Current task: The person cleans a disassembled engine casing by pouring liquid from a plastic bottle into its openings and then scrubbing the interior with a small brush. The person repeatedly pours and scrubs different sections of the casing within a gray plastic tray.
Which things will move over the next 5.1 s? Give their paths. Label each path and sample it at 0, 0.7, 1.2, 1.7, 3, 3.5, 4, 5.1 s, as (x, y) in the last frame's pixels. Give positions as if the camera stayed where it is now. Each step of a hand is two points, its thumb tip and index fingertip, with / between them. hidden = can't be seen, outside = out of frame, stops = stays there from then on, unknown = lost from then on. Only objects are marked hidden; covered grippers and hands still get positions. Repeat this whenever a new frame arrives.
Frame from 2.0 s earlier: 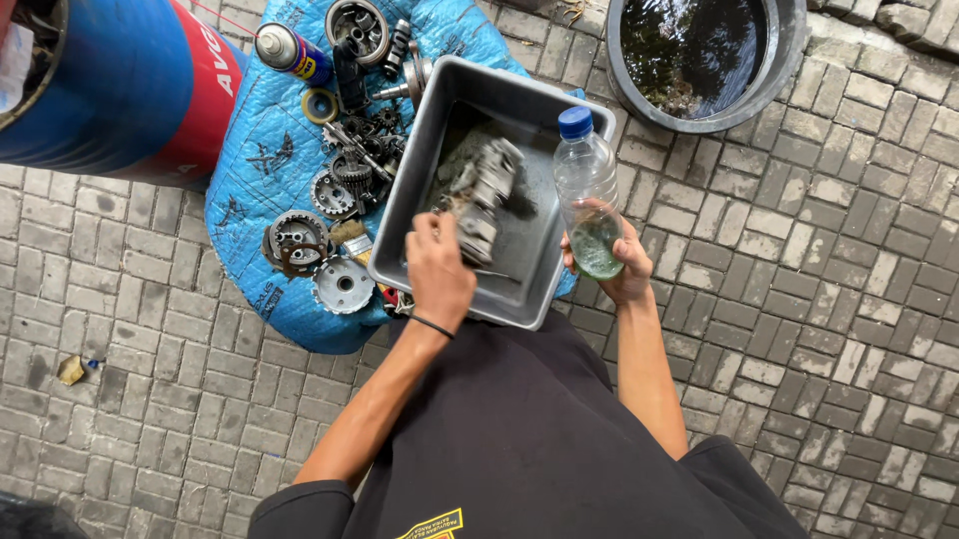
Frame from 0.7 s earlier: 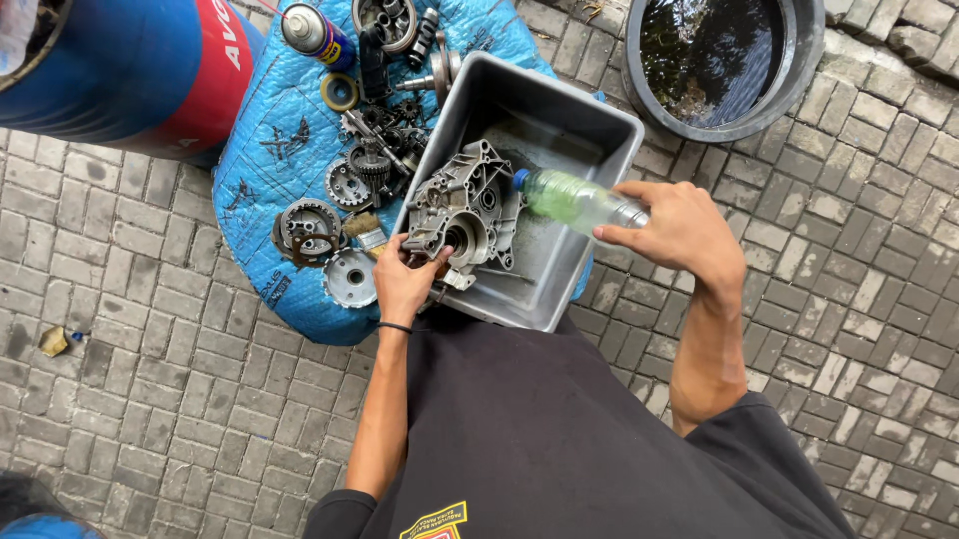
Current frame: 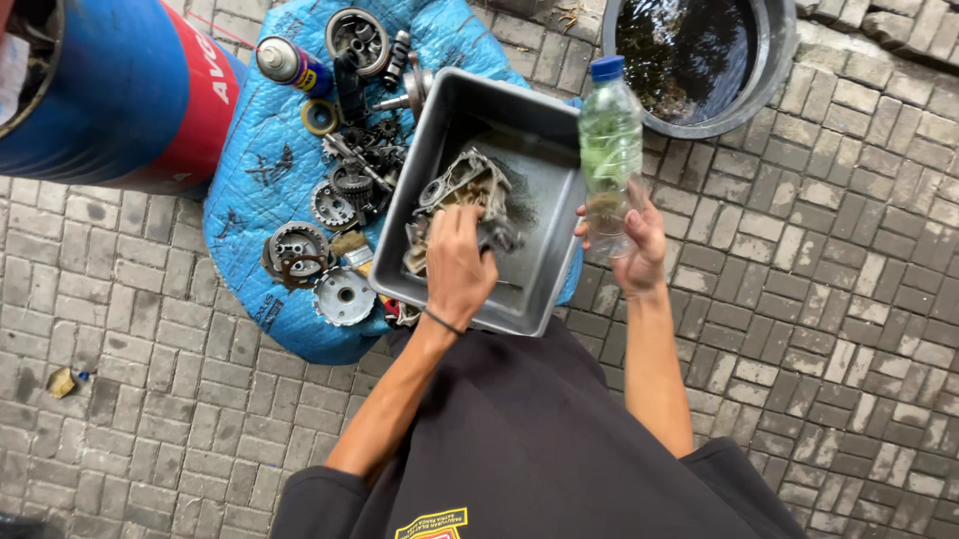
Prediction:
metal engine casing: (462, 207) (491, 228) (442, 218) (444, 219) (466, 255) (460, 263) (462, 260) (421, 278)
clear plastic bottle with blue cap: (610, 157) (602, 169) (554, 224) (557, 210) (587, 145) (474, 166) (477, 164) (566, 149)
left hand: (481, 254)/(479, 216) (457, 273)/(455, 241) (417, 249)/(396, 236) (427, 251)/(395, 241) (456, 298)/(467, 297) (435, 304)/(399, 302) (450, 291)/(413, 300) (382, 323)/(354, 302)
right hand: (632, 210)/(618, 179) (616, 222)/(615, 180) (571, 246)/(581, 220) (568, 237)/(582, 210) (610, 196)/(586, 162) (490, 186)/(483, 177) (494, 185)/(486, 178) (596, 190)/(552, 162)

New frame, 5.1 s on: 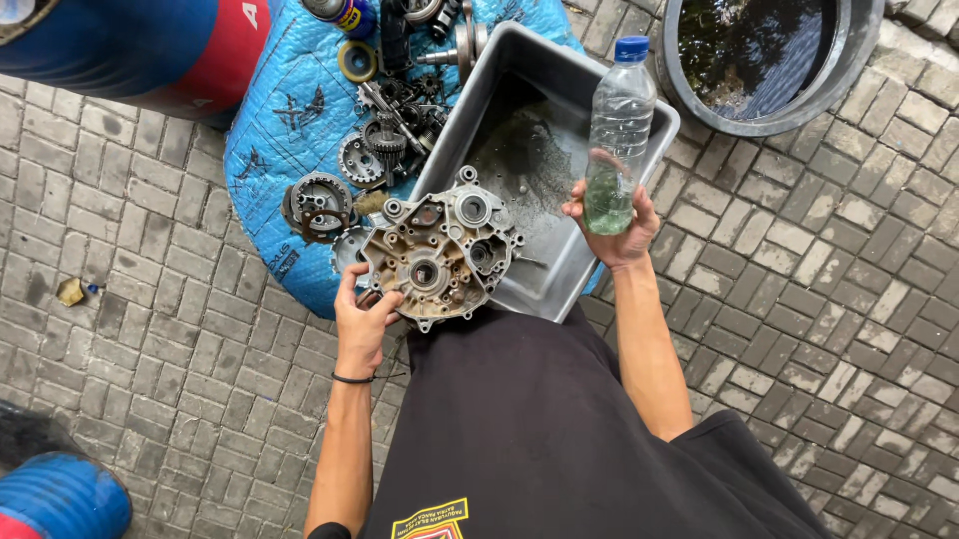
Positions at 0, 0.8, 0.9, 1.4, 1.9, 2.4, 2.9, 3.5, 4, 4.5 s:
metal engine casing: (441, 252) (515, 189) (523, 183) stops
clear plastic bottle with blue cap: (619, 138) (652, 129) (658, 132) (679, 149) (650, 229) (645, 241) (582, 236) (580, 260) (584, 223) (581, 234)
left hand: (396, 294)/(369, 268) (477, 229)/(452, 202) (488, 221)/(466, 195) (489, 214)/(451, 196) (484, 225)/(457, 193) (456, 222)/(462, 218) (444, 228)/(454, 226) stops
right hand: (644, 188)/(600, 149) (665, 181)/(634, 138) (668, 188)/(625, 154) (686, 210)/(649, 167) (660, 257)/(675, 235) (652, 265)/(676, 245) (591, 269)/(615, 238) (594, 286)/(614, 252) (589, 256)/(617, 223) (595, 266)/(615, 228)

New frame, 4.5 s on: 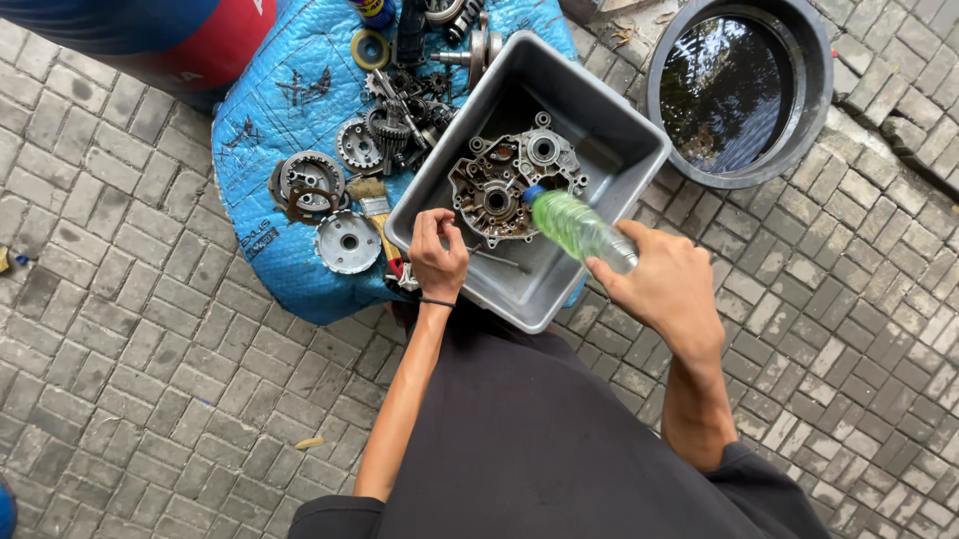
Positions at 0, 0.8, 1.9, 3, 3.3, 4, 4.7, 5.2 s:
clear plastic bottle with blue cap: (580, 231) (591, 218) (543, 239) (569, 264) (586, 255) (465, 183) (350, 129) (367, 173)
left hand: (440, 221)/(451, 221) (441, 220)/(451, 221) (450, 230)/(454, 232) (469, 261)/(475, 263) (471, 260)/(475, 262) (491, 216)/(462, 181) (389, 140)/(345, 101) (399, 190)/(369, 164)
right hand: (592, 261)/(611, 229) (596, 247)/(622, 220) (550, 254)/(576, 237) (573, 277)/(602, 262) (587, 274)/(615, 261) (462, 253)/(491, 205) (500, 282)/(508, 260) (500, 284)/(504, 278)

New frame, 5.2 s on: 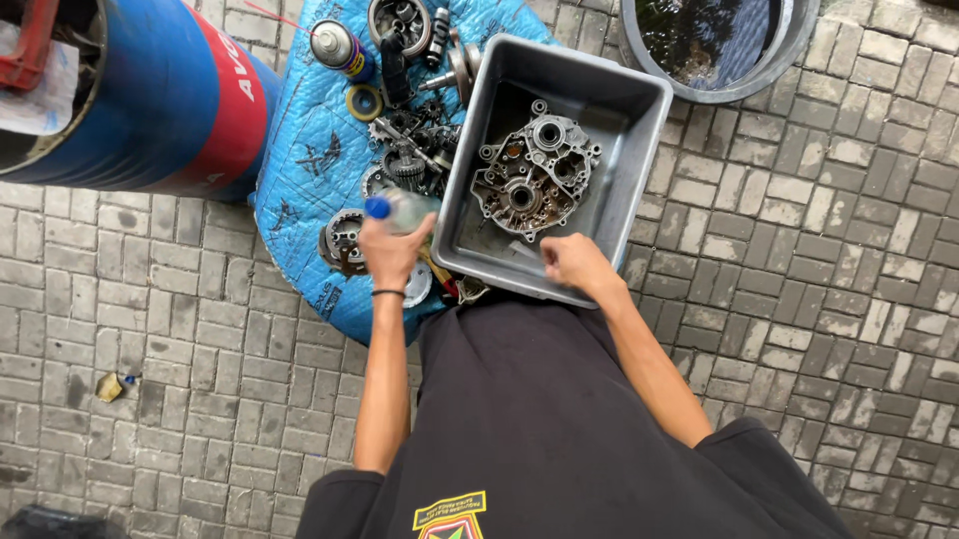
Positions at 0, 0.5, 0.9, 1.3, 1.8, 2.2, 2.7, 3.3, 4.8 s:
small thin brush: (530, 252) (586, 221) (560, 215) (575, 190) (578, 189) (560, 205) (577, 169) (554, 202) (564, 188)
left hand: (435, 218)/(401, 203) (466, 233)/(413, 226) (528, 245)/(483, 180) (522, 238)/(481, 175) (516, 232)/(484, 174) (514, 230)/(488, 177) (511, 226)/(486, 176) (496, 229)/(483, 175) (492, 230)/(483, 176)
right hand: (550, 270)/(552, 263) (562, 213)/(563, 207) (542, 217)/(543, 216) (556, 200)/(558, 199) (554, 202)/(554, 202) (538, 221)/(541, 218) (549, 190)/(556, 193) (534, 227)/(538, 225) (552, 199)/(553, 204)

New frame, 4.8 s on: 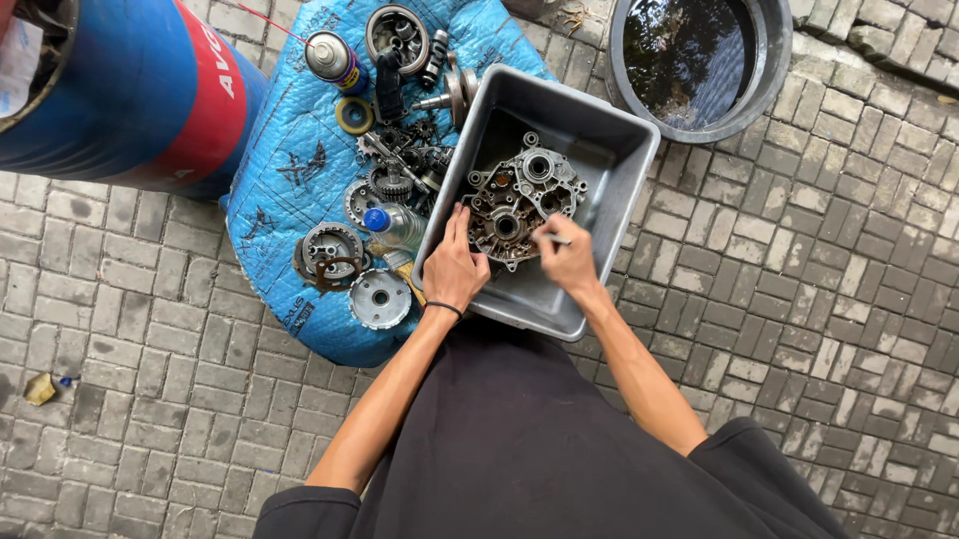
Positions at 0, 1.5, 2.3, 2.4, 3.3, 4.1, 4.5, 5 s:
small thin brush: (554, 238) (534, 256) (544, 253) (550, 234) (558, 222) (534, 227) (529, 250) (517, 242)
right hand: (535, 234)/(536, 240) (515, 250)/(518, 251) (526, 261)/(527, 259) (532, 236)/(532, 236) (537, 228)/(537, 229) (517, 239)/(523, 239) (510, 263)/(517, 259) (502, 258)/(507, 254)

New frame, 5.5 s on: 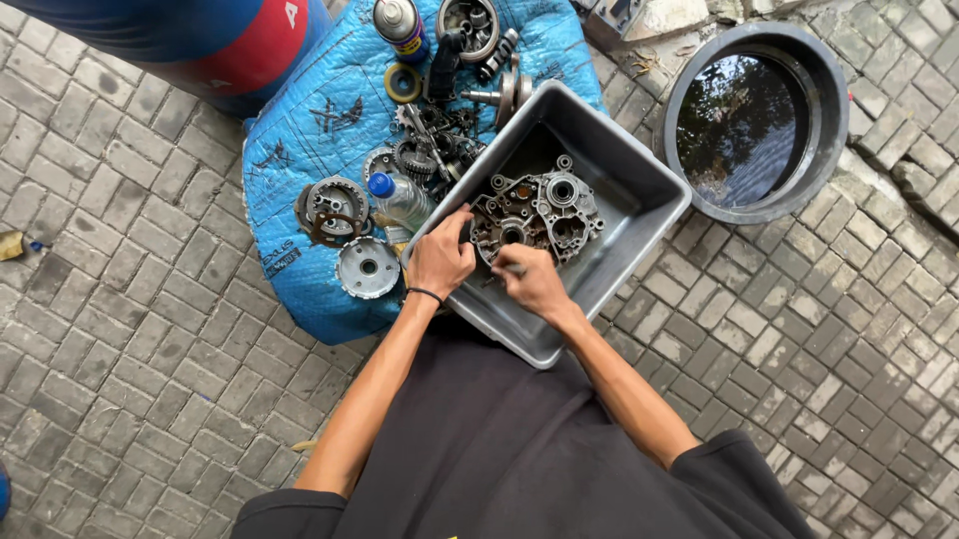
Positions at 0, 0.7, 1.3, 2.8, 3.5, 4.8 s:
small thin brush: (511, 269) (515, 245) (515, 236) (523, 254) (520, 259) (504, 233)
right hand: (490, 271)/(494, 270) (495, 249)/(492, 247) (493, 245)/(493, 244) (508, 251)/(510, 248) (503, 255)/(502, 251) (492, 234)/(487, 234)

